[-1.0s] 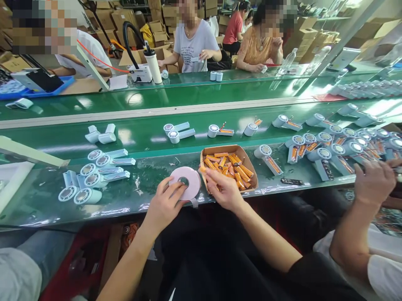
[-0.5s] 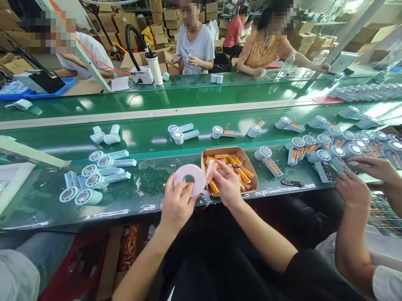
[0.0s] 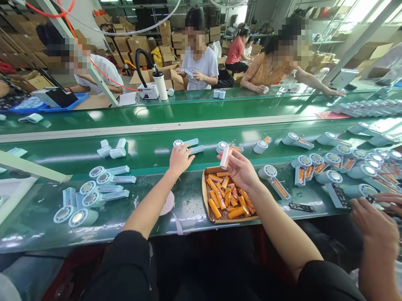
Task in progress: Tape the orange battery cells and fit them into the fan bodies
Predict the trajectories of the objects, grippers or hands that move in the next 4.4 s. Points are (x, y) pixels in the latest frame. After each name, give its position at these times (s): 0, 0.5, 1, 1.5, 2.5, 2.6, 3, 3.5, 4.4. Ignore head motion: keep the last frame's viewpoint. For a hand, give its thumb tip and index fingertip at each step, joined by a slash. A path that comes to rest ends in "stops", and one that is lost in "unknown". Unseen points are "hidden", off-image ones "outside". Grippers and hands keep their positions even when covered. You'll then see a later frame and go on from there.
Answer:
white foam tape roll: (166, 203) (166, 203) (166, 203) (166, 203) (166, 203) (166, 203) (158, 205) (155, 207) (183, 210)
orange battery cell: (225, 157) (204, 153) (203, 158) (212, 159) (212, 155) (214, 154) (246, 147) stops
light blue fan body: (192, 151) (197, 159) (197, 156) (204, 157) (209, 156) (210, 156) (239, 148) stops
left hand: (190, 158)/(191, 155) (194, 160)/(194, 161) (197, 149)/(199, 148) (199, 149)/(203, 148) (210, 148)/(211, 146) (210, 147)/(212, 144) (164, 215)/(167, 205) (159, 214)/(161, 209) (176, 218)/(188, 210)
right hand: (229, 158)/(228, 151) (203, 156)/(199, 151) (201, 161)/(198, 156) (207, 155)/(204, 156) (212, 155)/(212, 152) (214, 151)/(213, 148) (229, 200)/(227, 199) (197, 264)/(204, 266) (222, 179)/(221, 172)

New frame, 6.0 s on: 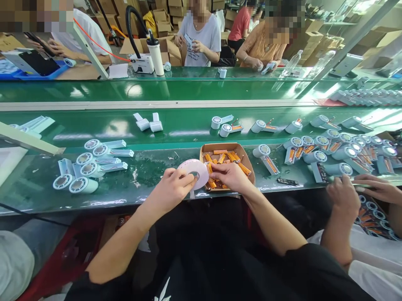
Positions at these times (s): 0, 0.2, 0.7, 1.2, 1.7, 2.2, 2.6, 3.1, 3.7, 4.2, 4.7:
white foam tape roll: (193, 175) (195, 164) (164, 171) (164, 168) stops
orange battery cell: (210, 170) (214, 160) (259, 139) (281, 150) (254, 128) (229, 127) (231, 124) (230, 124) (234, 120) (225, 130) (228, 128)
light blue fan body: (221, 121) (221, 121) (221, 121) (237, 109) (225, 114) (211, 124) (213, 126) (215, 115) (221, 125) (220, 125) (225, 125)
left hand: (185, 182)/(198, 180) (189, 178)/(200, 172) (166, 185)/(171, 177) (225, 120)/(229, 117) (212, 128)/(213, 127) (203, 134)/(207, 135) (212, 131)/(212, 133) (232, 135)/(229, 136) (219, 135)/(218, 134) (225, 129)/(223, 128) (227, 128)/(225, 127)
right hand: (208, 174)/(206, 165) (211, 167)/(210, 157) (263, 143)/(268, 139) (279, 157)/(285, 150) (258, 135)/(260, 135) (238, 116)/(236, 130) (231, 111)/(229, 120) (228, 125)/(227, 119) (229, 121)/(232, 117) (224, 135)/(222, 133) (226, 134)/(222, 130)

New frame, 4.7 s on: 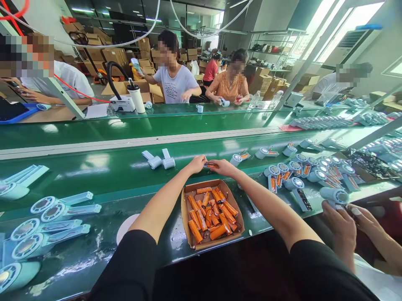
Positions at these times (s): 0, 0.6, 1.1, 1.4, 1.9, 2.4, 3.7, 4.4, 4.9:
white foam tape roll: (128, 228) (128, 228) (142, 236) (124, 235) (157, 242) (167, 257) (168, 254) (146, 255) (122, 256)
orange battery cell: (210, 166) (218, 164) (246, 167) stops
orange battery cell: hidden hidden hidden hidden (201, 219) (199, 244) (242, 196) (263, 203) (219, 170)
light blue fan body: (206, 165) (211, 164) (239, 166) stops
light blue fan body: (152, 160) (152, 160) (152, 160) (152, 160) (152, 160) (152, 160) (152, 160) (184, 154) (180, 178)
left hand: (210, 163)/(208, 161) (185, 184)/(186, 178) (139, 255)/(140, 242) (122, 254)/(129, 239) (149, 259)/(161, 241) (158, 265)/(175, 253) (166, 253)/(173, 241) (192, 157)/(188, 156) (181, 178)/(179, 176)
right hand: (210, 169)/(206, 165) (216, 161)/(214, 159) (176, 264)/(172, 244) (180, 277)/(180, 271) (199, 220)/(193, 204) (198, 235)/(206, 215) (236, 191)/(237, 187) (257, 207)/(259, 189) (216, 169)/(218, 159)

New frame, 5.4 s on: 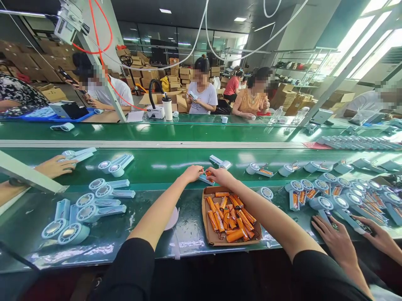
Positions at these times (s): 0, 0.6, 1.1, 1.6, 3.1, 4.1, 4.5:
white foam tape roll: (171, 217) (171, 217) (171, 217) (171, 217) (172, 219) (178, 229) (198, 244)
orange battery cell: (209, 176) (214, 176) (210, 176) hidden (224, 162) stops
light blue fan body: (202, 177) (207, 177) (207, 175) (209, 177) (219, 166) stops
left hand: (205, 175)/(203, 173) (209, 173)/(207, 171) (212, 174)/(209, 171) (216, 174)/(213, 171) (166, 229)/(168, 221) (172, 226)/(173, 217) (180, 235)/(192, 229)
right hand: (207, 178)/(206, 172) (214, 177)/(211, 174) (209, 182)/(210, 178) (209, 180)/(211, 175) (229, 224)/(226, 233) (210, 204)/(210, 199) (212, 202)/(209, 193)

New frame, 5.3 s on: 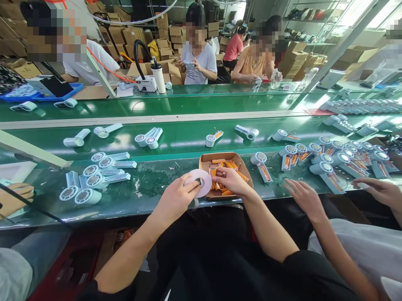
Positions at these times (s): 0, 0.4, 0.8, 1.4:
white foam tape roll: (199, 182) (214, 207) (171, 178) hidden
orange battery cell: (214, 173) (245, 163) (273, 172) (290, 177)
left hand: (189, 191)/(202, 188) (212, 219)/(217, 209) (178, 181)/(172, 167) unknown
right hand: (220, 176)/(218, 171) (244, 164)/(244, 161) (276, 172)/(277, 166) (297, 177)/(294, 174)

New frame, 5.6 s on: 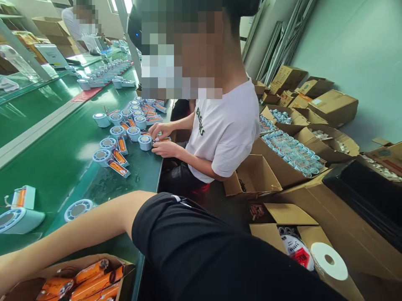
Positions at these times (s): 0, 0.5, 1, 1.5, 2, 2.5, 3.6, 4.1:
orange battery cell: hidden hidden hidden hidden outside hidden (23, 243) outside

